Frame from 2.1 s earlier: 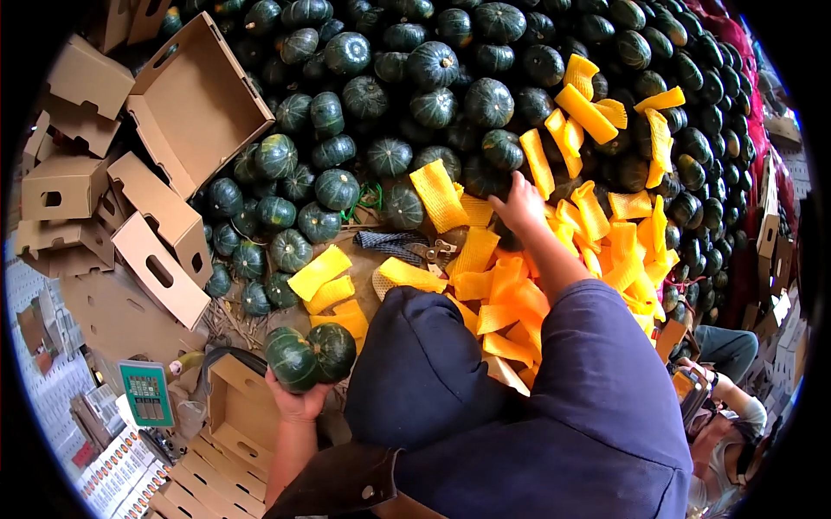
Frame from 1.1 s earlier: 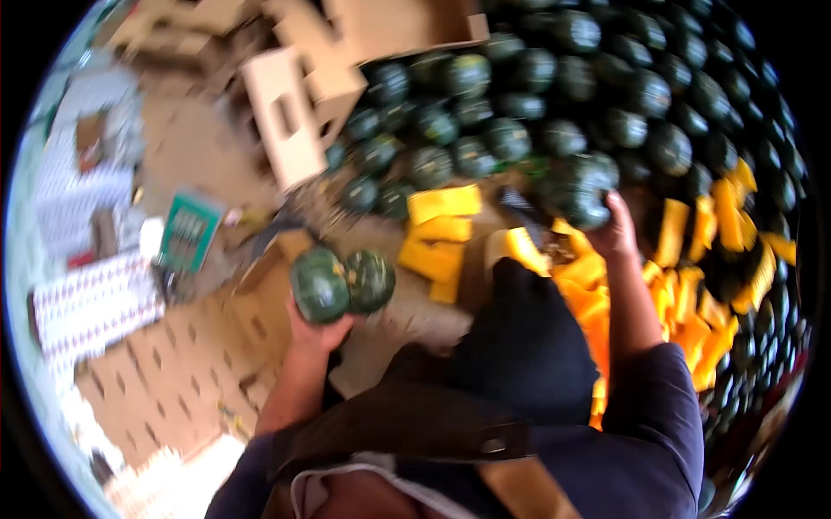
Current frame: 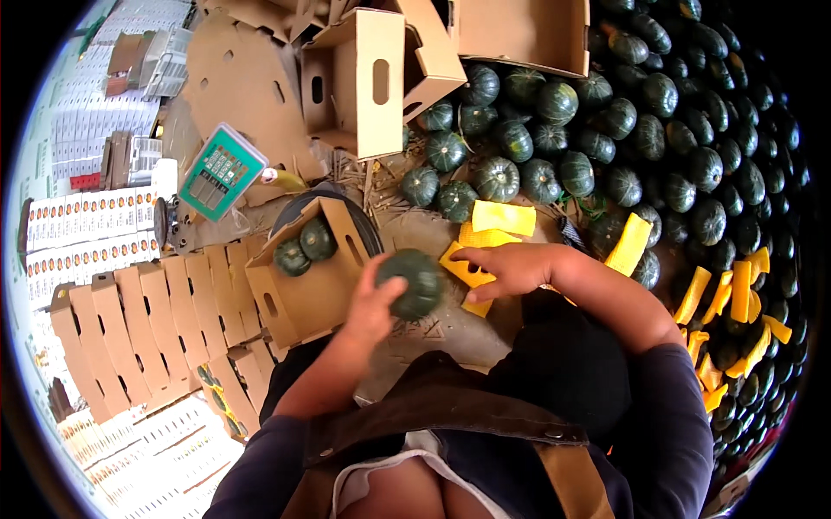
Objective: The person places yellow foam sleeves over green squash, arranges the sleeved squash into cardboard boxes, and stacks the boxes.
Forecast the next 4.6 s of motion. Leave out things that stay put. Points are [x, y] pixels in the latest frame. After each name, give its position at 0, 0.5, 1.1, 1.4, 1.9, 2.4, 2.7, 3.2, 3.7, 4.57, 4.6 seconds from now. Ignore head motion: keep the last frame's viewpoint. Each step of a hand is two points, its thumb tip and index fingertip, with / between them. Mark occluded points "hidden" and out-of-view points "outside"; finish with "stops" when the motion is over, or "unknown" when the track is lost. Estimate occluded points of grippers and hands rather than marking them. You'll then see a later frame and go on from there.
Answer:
dark green squash: [410, 284] [337, 291] [344, 289] stops
green squash with pale stripes: [496, 179] [496, 179] [462, 192] [452, 231] [432, 274] [316, 308] stops
blue-green squash: [540, 180] [540, 180] [540, 180] [540, 180] [540, 180] [540, 180] [540, 180] [514, 170] [485, 160] [314, 277] [314, 278]
left hand: [391, 278]/[387, 254] [328, 288]/[317, 275] [402, 257]/[406, 235] [435, 242]/[429, 199] [428, 280]/[412, 247] [304, 302]/[299, 303] [306, 304]/[300, 301] [339, 329]/[341, 320] [367, 300]/[363, 289] [301, 279]/[296, 277] [302, 280]/[294, 279]
right hand: [473, 299]/[460, 254] [518, 223]/[516, 205] [477, 216]/[473, 161] [480, 246]/[461, 189] [461, 275]/[451, 250] [515, 269]/[514, 267] [528, 255]/[532, 246] [517, 177]/[531, 149] [498, 158]/[500, 143] [498, 260]/[498, 246] [501, 261]/[502, 246]

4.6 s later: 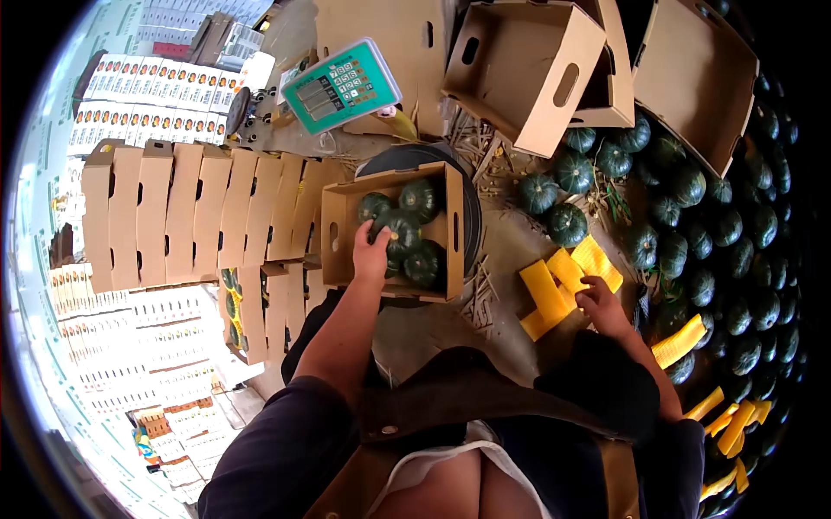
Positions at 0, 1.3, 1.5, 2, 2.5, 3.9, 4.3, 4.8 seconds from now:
blue-green squash: [397, 232] [427, 232] [560, 251] [640, 245] stops
large dark green squash: hidden hidden hidden [778, 165] [778, 165] [778, 165] [780, 177] [673, 219]
left hand: [384, 229]/[373, 223] [439, 253]/[412, 206] [537, 276]/[528, 220] [518, 308]/[521, 286] [478, 335]/[486, 316] [503, 330]/[511, 312] [632, 228]/[624, 199] [669, 199]/[659, 195]
right hand: [579, 298]/[583, 284] [571, 314]/[570, 308] [597, 255]/[583, 240] [616, 269]/[621, 259] [605, 369]/[613, 356] [765, 192]/[778, 182] [775, 180]/[785, 176] unknown

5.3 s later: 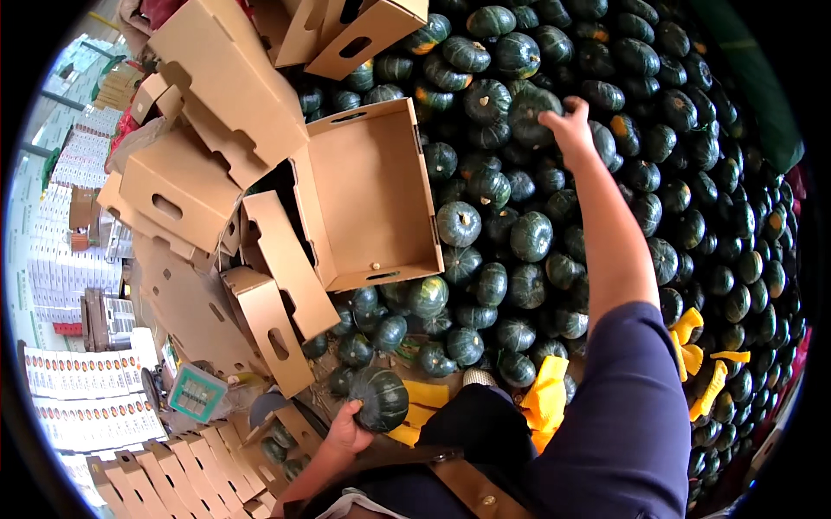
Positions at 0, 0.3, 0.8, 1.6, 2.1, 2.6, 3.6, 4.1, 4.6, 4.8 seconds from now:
large dark green squash: [378, 398] [372, 426] [317, 471] [297, 472] stops
large ribbed green squash: [535, 117] [436, 279] [362, 443] [378, 466] [365, 469] [359, 469] [463, 376] [655, 241] stops
left hand: [357, 402]/[377, 383] [353, 436]/[372, 411] [306, 475]/[308, 471] [379, 503]/[347, 467] [372, 511]/[329, 479] [359, 510]/[345, 481] [377, 473]/[378, 464] [391, 456]/[390, 445] [389, 450]/[387, 433] [383, 435]/[385, 429]
right hand: [539, 119]/[561, 105] [469, 287]/[446, 256] [362, 493]/[344, 465] [368, 482]/[373, 458] [356, 494]/[357, 464] [350, 497]/[360, 461] [479, 411]/[484, 372] [512, 243]/[544, 218] [522, 189]/[534, 179] [514, 87]/[531, 68]

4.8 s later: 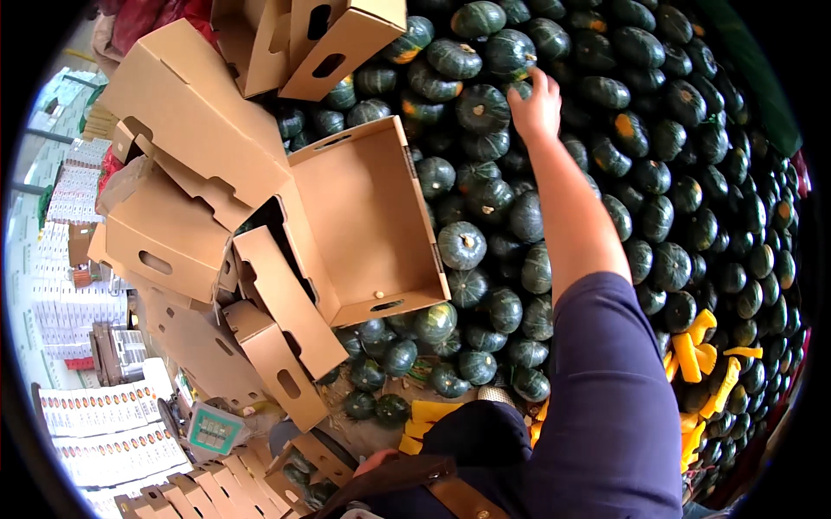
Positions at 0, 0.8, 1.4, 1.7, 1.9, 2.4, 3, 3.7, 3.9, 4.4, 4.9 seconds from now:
green squash with orange patch: [509, 53] [450, 242] [377, 508] outside outside outside outside outside outside outside outside
metal stem shears: hidden hidden hidden hidden hidden [542, 398] [573, 397] outside outside outside outside
left hand: [402, 457]/[403, 449] [350, 379]/[381, 360] [348, 493]/[366, 474] [319, 518]/[351, 500] [314, 517]/[345, 502] outside/[366, 502] outside outside outside outside outside
right hand: [513, 91]/[530, 68] [459, 288]/[471, 216] [521, 422]/[518, 412] [521, 417]/[520, 403] [529, 412]/[535, 394] [537, 411]/[547, 392] [569, 417]/[576, 404] outside outside outside outside

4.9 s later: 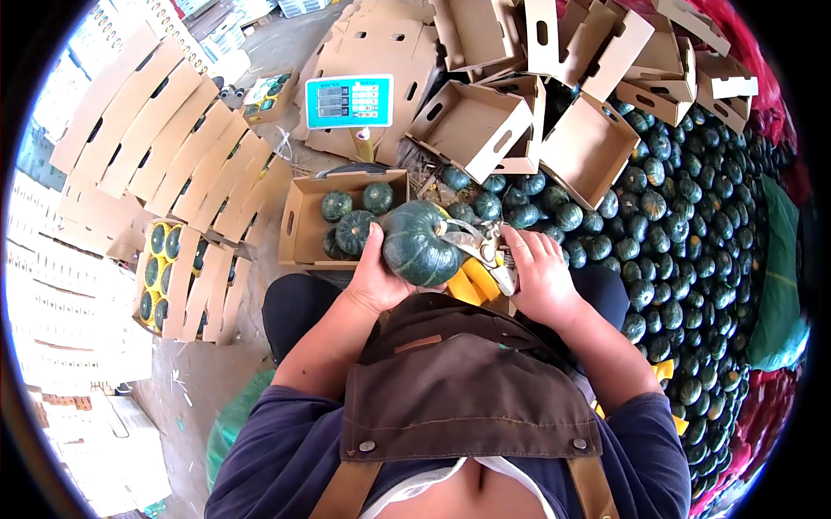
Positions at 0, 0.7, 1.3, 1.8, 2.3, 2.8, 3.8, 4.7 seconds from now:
small green squash: [336, 205] [336, 205] [336, 205] [336, 205] [336, 205] [336, 205] [336, 205] [309, 201]
large dark green squash: [355, 232] [355, 232] [355, 232] [355, 232] [355, 232] [355, 232] [355, 232] [270, 229]
green squash with orange patch: [421, 243] [416, 238] [389, 199] [387, 209] stops
metal stem shears: [486, 247] [516, 257] [473, 290] [479, 278] [479, 262] [440, 255] hidden hidden
left hand: [364, 217]/[428, 216] [406, 221]/[405, 218] [400, 217]/[388, 179] [296, 243]/[293, 234] [320, 355]/[317, 356] [300, 344]/[297, 346] [332, 248]/[335, 248] [261, 246]/[287, 234]
right hand: [516, 276]/[510, 228] [499, 290]/[509, 269] [474, 314]/[483, 275] [477, 309]/[491, 271] [477, 299]/[493, 265] [435, 288]/[456, 263] [391, 252]/[404, 251] [332, 226]/[326, 201]

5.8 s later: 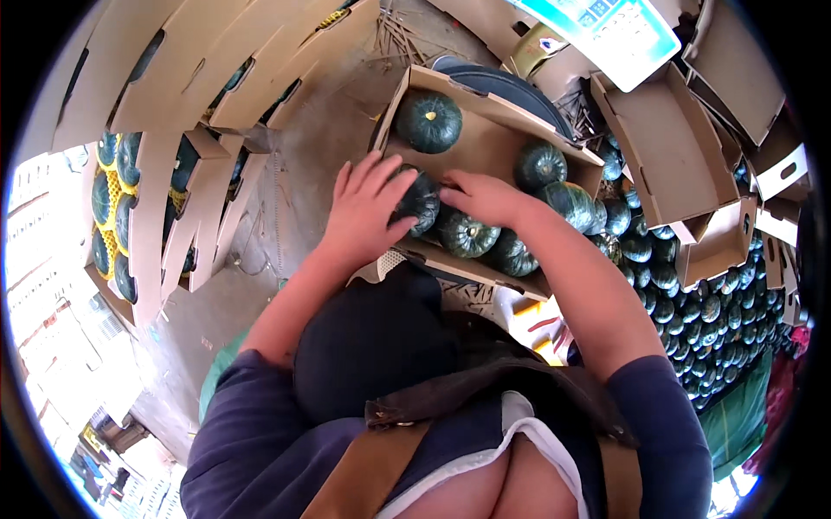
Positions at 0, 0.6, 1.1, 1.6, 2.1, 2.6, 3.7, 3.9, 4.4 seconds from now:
small green squash: [540, 166] [540, 166] [540, 166] [547, 169] [558, 179] stops
dark green squash: [514, 252] [514, 252] [514, 252] [514, 252] [523, 243] hidden [461, 223] stops
green squash with pale stripes: [467, 231] [491, 153] stops
green squash with orange patch: [565, 209] [565, 209] [558, 218] [417, 221] [410, 203] [481, 220] [530, 245] [533, 246] [530, 237]
left hand: [401, 216]/[404, 172] [408, 235]/[420, 185] [407, 234]/[412, 178] [361, 174]/[420, 175] [353, 166]/[412, 169] [438, 203]/[451, 189] [439, 214]/[450, 190] [499, 258]/[525, 253] [520, 231]/[534, 205]
right hand: [441, 204]/[447, 173] [506, 156]/[514, 127] [560, 233]/[571, 187] [542, 178]/[560, 149] [516, 237]/[534, 201] [512, 209]/[493, 190] [530, 324]/[528, 300] [528, 325]/[528, 294] [546, 296]/[544, 287]

